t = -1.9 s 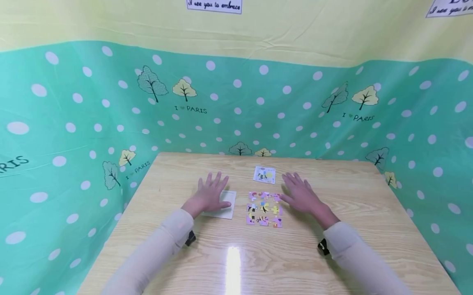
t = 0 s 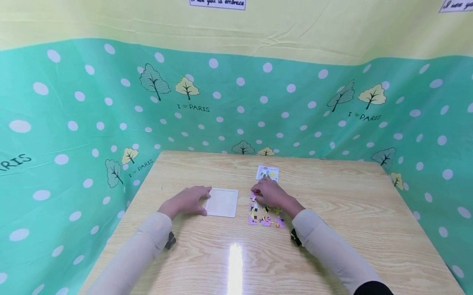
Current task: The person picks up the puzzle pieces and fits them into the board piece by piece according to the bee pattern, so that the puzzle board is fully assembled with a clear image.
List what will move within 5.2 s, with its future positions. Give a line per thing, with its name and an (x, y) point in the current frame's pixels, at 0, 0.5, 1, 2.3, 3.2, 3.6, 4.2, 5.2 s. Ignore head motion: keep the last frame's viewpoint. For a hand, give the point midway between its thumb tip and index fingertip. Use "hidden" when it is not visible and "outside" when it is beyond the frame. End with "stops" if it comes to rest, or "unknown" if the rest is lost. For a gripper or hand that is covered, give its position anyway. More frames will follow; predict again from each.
pink corner puzzle piece with red patch: (253, 197) (240, 194) (222, 196) (213, 195) stops
right hand: (250, 196) (237, 195) (220, 196) (212, 195) (237, 192) (250, 193) (264, 197) (263, 195)

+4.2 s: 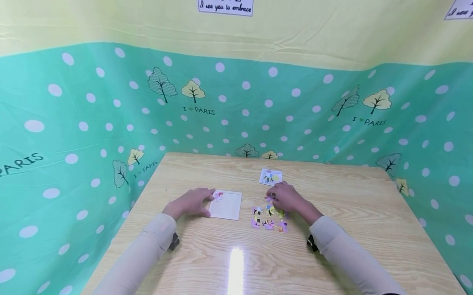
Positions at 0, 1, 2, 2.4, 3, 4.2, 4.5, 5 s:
pink edge puzzle piece: (271, 198) (268, 197) (241, 196) (230, 196) stops
right hand: (267, 199) (266, 198) (239, 198) (228, 197) (224, 198) (232, 193) (240, 192) (257, 192)

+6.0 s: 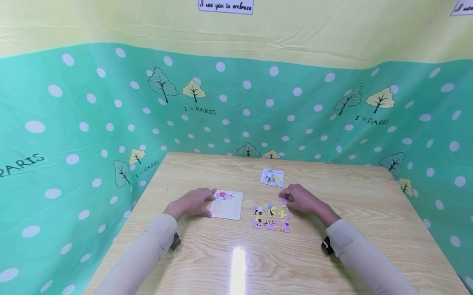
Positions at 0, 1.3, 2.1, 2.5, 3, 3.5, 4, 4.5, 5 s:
pink corner puzzle piece with flower: (285, 201) (273, 196) (253, 195) (243, 197) (237, 198) stops
right hand: (280, 202) (271, 197) (250, 196) (240, 198) (233, 199) (232, 200) (232, 199) (240, 200) (252, 206)

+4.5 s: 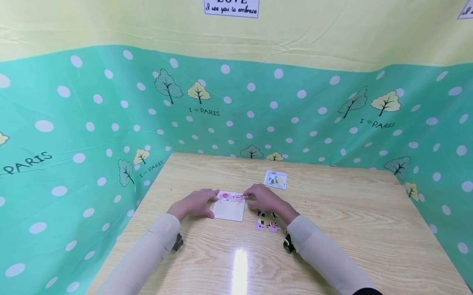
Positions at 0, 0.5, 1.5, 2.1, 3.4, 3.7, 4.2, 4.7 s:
puzzle piece with striped bee tail: (262, 214) (262, 214) (261, 213) (261, 213) (239, 205) (232, 205) (224, 205) (222, 205)
right hand: (243, 201) (255, 208) (259, 214) (258, 214) (236, 206) (229, 207) (222, 205) (218, 206)

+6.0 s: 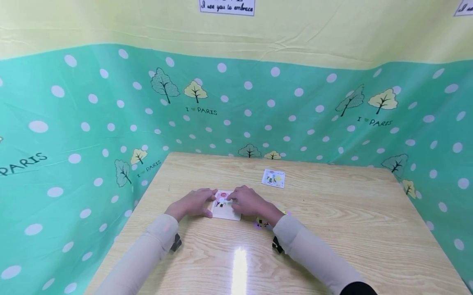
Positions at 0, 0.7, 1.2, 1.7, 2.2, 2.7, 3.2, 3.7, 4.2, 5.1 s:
puzzle piece with bee body and blue wing: hidden hidden (272, 210) (273, 212) (272, 211) (263, 207) (249, 206) (237, 205) (229, 205) (227, 204)
right hand: (226, 204) (258, 204) (271, 212) (270, 213) (270, 213) (260, 208) (247, 206) (234, 205) (227, 206) (225, 206)

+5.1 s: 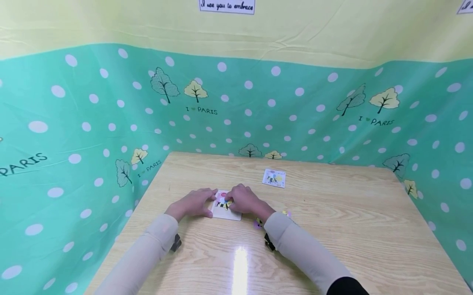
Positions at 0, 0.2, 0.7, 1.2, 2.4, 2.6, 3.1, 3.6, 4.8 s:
yellow puzzle piece with bee face: (285, 213) (285, 213) (285, 213) (285, 213) (285, 213) (285, 213) (284, 215) (285, 215) (262, 206)
right hand: (225, 206) (225, 206) (226, 206) (234, 204) (271, 208) (277, 210) (284, 215) (286, 218) (262, 207)

